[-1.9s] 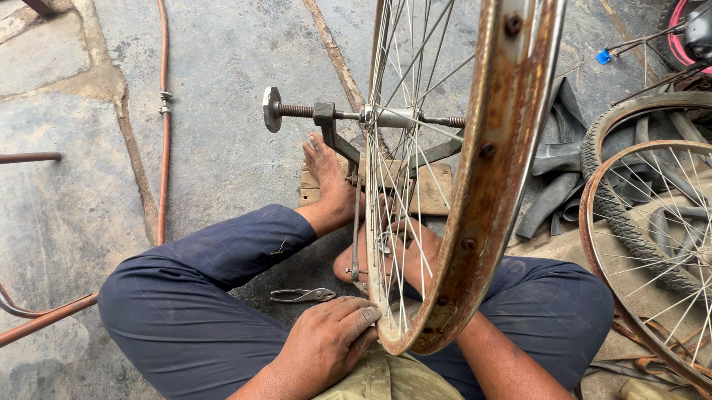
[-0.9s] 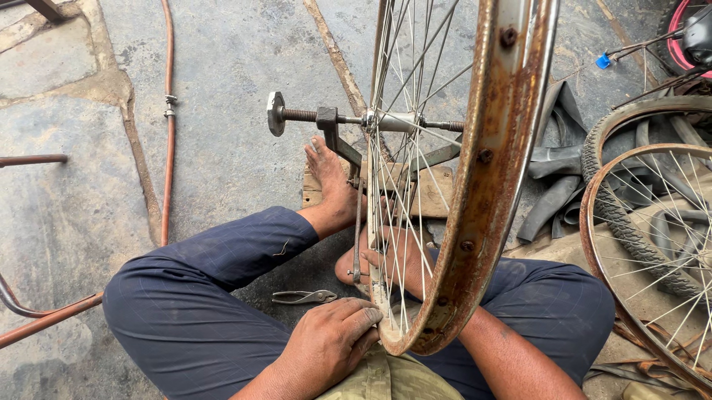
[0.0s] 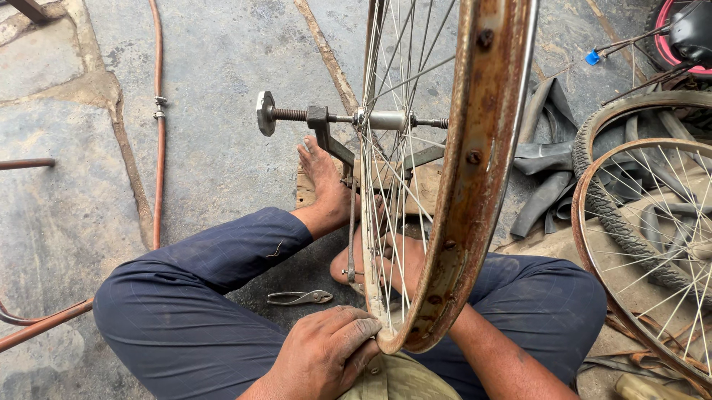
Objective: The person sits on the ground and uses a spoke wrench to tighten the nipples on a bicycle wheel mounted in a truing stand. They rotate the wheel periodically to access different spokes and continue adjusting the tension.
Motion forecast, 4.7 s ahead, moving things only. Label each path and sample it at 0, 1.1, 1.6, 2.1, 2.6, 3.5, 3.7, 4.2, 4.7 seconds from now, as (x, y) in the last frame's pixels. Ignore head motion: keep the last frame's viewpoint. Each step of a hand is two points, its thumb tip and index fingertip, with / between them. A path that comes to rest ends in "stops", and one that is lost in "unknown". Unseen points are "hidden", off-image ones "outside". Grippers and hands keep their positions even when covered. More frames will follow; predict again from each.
rusty spoked bicycle wheel: (434, 167) (433, 168) (436, 169) (425, 154) (435, 151) (435, 167) (434, 169) stops
small round metal spoke wrench: (378, 247) (374, 250) (374, 251) (381, 282) (386, 284) (370, 252) (370, 255) stops
left hand: (380, 352)/(375, 326) (380, 352)/(375, 326) (382, 353)/(378, 326) (394, 240)/(346, 200) (383, 180)/(321, 163) (369, 344)/(368, 321) (369, 344)/(368, 321) (374, 352)/(370, 327) (371, 351)/(371, 326)
right hand: (377, 260)/(386, 244) (368, 261)/(384, 242) (370, 259)/(381, 244) (358, 299)/(376, 275) (364, 290)/(371, 267) (372, 263)/(371, 247) (371, 264)/(368, 250) (371, 274)/(366, 260) (366, 274)/(370, 249)

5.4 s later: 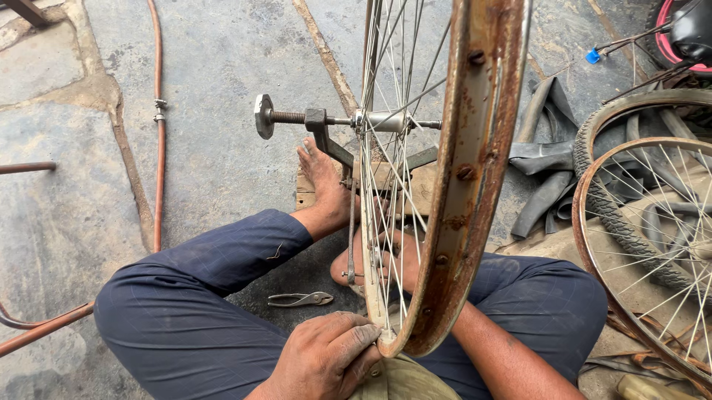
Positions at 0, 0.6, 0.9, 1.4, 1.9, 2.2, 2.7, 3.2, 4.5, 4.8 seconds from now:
rusty spoked bicycle wheel: (431, 169) (429, 169) (432, 170) (430, 169) (435, 168) (439, 168) (437, 168) (429, 169) (431, 167) (423, 148)
small round metal spoke wrench: (377, 254) (374, 254) (370, 259) (370, 255) (381, 242) (372, 259) (378, 248) (370, 264) (375, 263) (377, 269)
right hand: (381, 253)/(378, 245) (374, 267)/(383, 252) (375, 260)/(372, 250) (374, 262)/(371, 243) (380, 248)/(385, 236) (375, 259)/(366, 251) (364, 257)/(372, 248) (376, 276)/(358, 257) (367, 281)/(368, 260) (369, 282)/(374, 263)

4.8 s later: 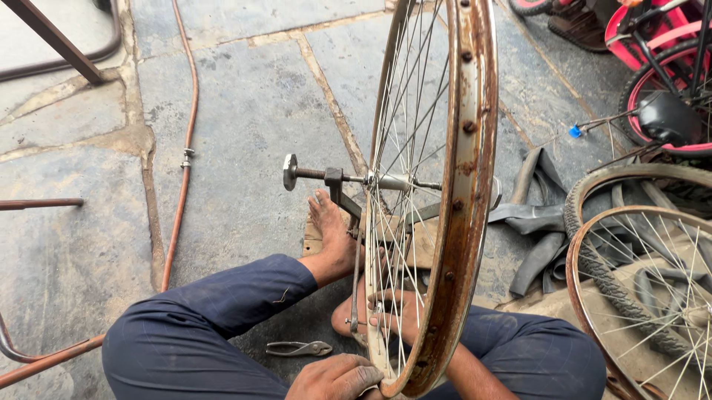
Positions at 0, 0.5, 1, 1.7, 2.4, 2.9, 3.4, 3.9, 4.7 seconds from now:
rusty spoked bicycle wheel: (425, 194) (421, 189) (414, 203) (433, 182) stops
left hand: (381, 391)/(376, 374) (360, 244)/(356, 213) (355, 196)/(355, 198) (350, 197)/(354, 188) (347, 277)/(341, 300) (352, 282)/(345, 296) (356, 289)/(349, 296) (350, 278)/(347, 308) (343, 276)/(346, 304)
right hand: (370, 320)/(375, 301) (465, 208)/(461, 207) (438, 165)/(427, 116) (388, 298)/(388, 281) (414, 293)/(407, 291) (407, 295)/(407, 298) (403, 298)/(389, 297) (406, 293)/(395, 291) (403, 298)/(391, 298)

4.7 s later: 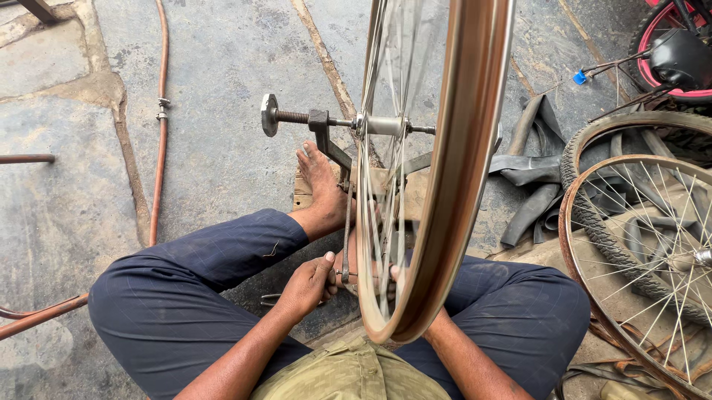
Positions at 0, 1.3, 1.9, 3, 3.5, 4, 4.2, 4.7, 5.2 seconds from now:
rusty spoked bicycle wheel: (423, 167) (423, 167) (424, 168) (427, 168) (431, 169) (431, 169) stops
left hand: (329, 253)/(333, 281) (347, 302)/(344, 287) (361, 323)/(361, 305) (373, 375)/(356, 321) (372, 339)/(370, 314) (363, 325)/(363, 304) stops
right hand: (391, 272)/(379, 272) (389, 277)/(385, 273) (389, 279)/(387, 274) (393, 273)/(393, 283) (395, 272)/(393, 268) (392, 271)/(387, 278) (391, 270)/(388, 281) (370, 269)/(371, 258) (367, 271)/(363, 255)

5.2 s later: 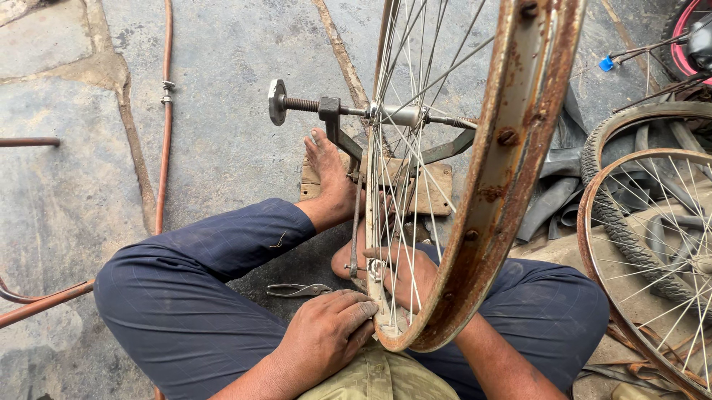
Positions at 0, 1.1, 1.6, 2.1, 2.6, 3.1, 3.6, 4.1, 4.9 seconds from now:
small round metal spoke wrench: (376, 269) (375, 271) (373, 263) (376, 275) (378, 274) (377, 252) (370, 255) (373, 260) (375, 253)
left hand: (372, 329)/(372, 309) (373, 267)/(383, 262) (382, 271)/(369, 253) (381, 279)/(390, 255) (386, 292)/(389, 270) (381, 255)/(387, 246) (370, 257)/(370, 249) (373, 264)/(382, 257) (377, 253)/(367, 249)
right hand: (375, 269)/(370, 252) (413, 299)/(407, 278) (398, 329)/(392, 307) (392, 335)/(391, 313) (396, 340)/(392, 311) (389, 336)/(392, 304) (389, 342)/(392, 312) stops

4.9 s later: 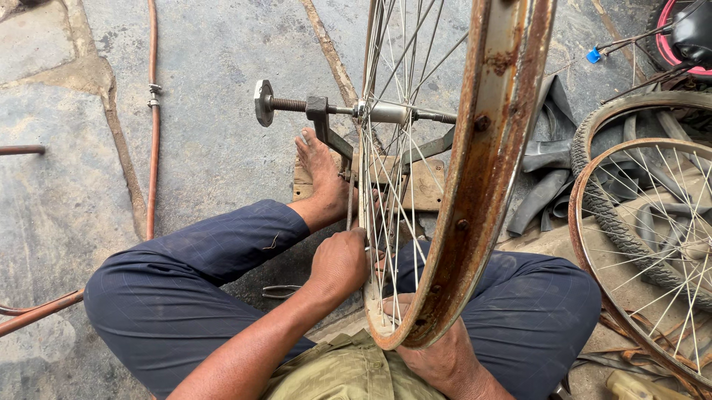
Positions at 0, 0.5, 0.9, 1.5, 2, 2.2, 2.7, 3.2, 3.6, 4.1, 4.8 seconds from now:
small round metal spoke wrench: (368, 250) (370, 270) (371, 293) (370, 251) (369, 253) (370, 255) (352, 236) (319, 250) stops
left hand: (371, 250)/(360, 246) (370, 269)/(368, 247) (365, 297)/(383, 288) (370, 264)/(367, 245) (372, 266)/(365, 249) (372, 269)/(368, 249) (349, 234)/(351, 227) (315, 243)/(320, 238) (317, 245)/(322, 239) (320, 247)/(323, 241) (323, 246)/(327, 238)
right hand: (383, 336)/(391, 305) (388, 343)/(390, 321) (402, 357)/(400, 333) (387, 335)/(387, 314) (385, 339)/(387, 312) (384, 338)/(391, 306) (380, 309)/(378, 287) (443, 387)/(448, 347) (384, 352)/(395, 327) (383, 350)/(395, 325) (382, 345)/(389, 321)

